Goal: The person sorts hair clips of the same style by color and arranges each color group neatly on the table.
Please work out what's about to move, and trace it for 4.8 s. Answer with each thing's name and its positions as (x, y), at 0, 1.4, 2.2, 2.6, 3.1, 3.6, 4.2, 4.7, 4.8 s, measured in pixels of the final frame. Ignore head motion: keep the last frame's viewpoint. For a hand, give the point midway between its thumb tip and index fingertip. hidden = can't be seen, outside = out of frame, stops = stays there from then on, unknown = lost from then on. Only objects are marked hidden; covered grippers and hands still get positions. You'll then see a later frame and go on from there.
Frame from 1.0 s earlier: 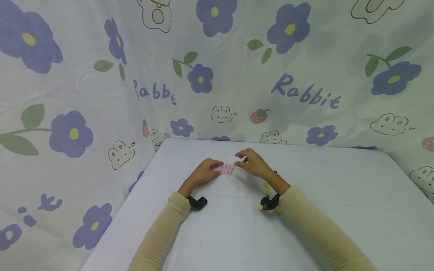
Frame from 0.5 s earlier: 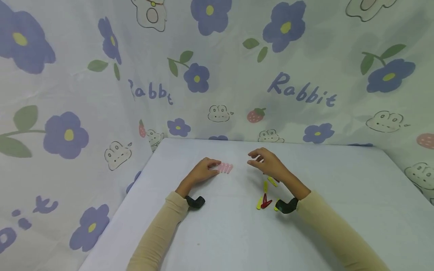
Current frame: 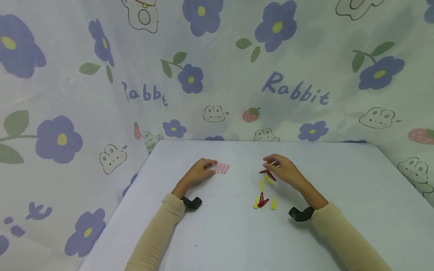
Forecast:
left hand: (212, 168) (239, 159) (264, 168) (266, 169) (264, 168) stops
right hand: (261, 163) (272, 171) (267, 175) stops

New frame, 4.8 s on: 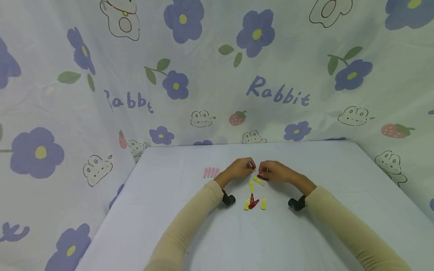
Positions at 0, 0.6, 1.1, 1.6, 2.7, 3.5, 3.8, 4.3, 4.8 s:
dark red hair clip: (253, 166) (252, 166) (238, 161) (211, 162) (200, 180) (201, 184) stops
dark red hair clip: (262, 178) (262, 175) (262, 171) (260, 166) (221, 177) (210, 184) (211, 184) (210, 185) (207, 183)
left hand: (251, 170) (250, 168) (235, 164) (209, 163) (197, 183) stops
right hand: (258, 177) (258, 178) (259, 174) (255, 170) (216, 181) (204, 190) (205, 188) (205, 189) (202, 187)

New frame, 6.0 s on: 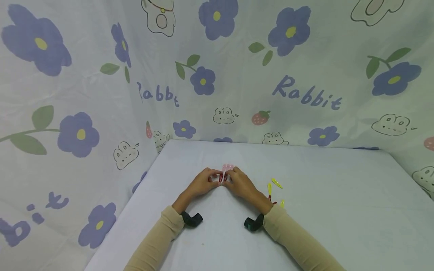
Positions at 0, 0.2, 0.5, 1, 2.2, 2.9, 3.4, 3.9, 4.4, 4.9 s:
right hand: (220, 181) (220, 181) (220, 181) (219, 181) (231, 175) (265, 200) (268, 208) (267, 210) (266, 206) (268, 197)

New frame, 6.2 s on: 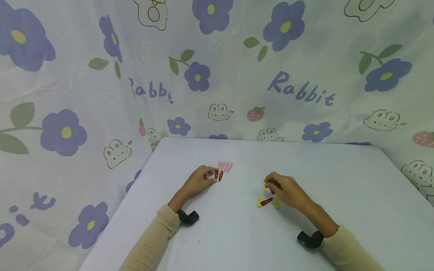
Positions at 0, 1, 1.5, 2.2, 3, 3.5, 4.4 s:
dark red hair clip: (275, 184) (266, 183) (267, 181) (263, 181) (249, 176) (237, 177) (226, 173)
right hand: (263, 187) (261, 185) (262, 181) (258, 184) (243, 179) (231, 179) (219, 176)

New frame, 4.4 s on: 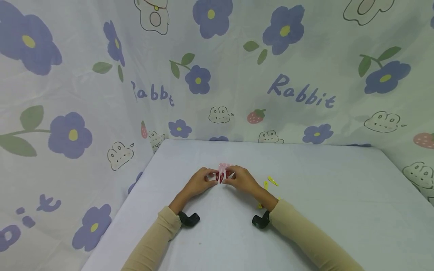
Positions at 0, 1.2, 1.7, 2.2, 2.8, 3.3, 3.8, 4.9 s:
right hand: (220, 178) (221, 179) (221, 180) (221, 180) (221, 180) (221, 179) (223, 174) (254, 191)

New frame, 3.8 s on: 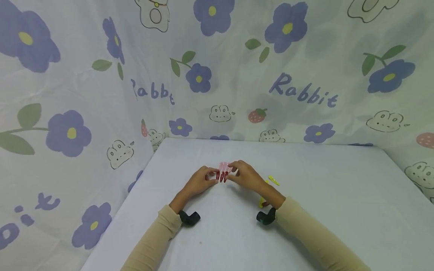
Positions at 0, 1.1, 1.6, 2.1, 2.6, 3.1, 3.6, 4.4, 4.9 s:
dark red hair clip: (265, 204) (265, 204) (265, 204) (267, 202) (266, 202) (266, 204) (266, 202) (266, 188) (265, 188)
right hand: (224, 174) (255, 190) (264, 204) (264, 209) (264, 208) (264, 208) (264, 209) (263, 193) (261, 193)

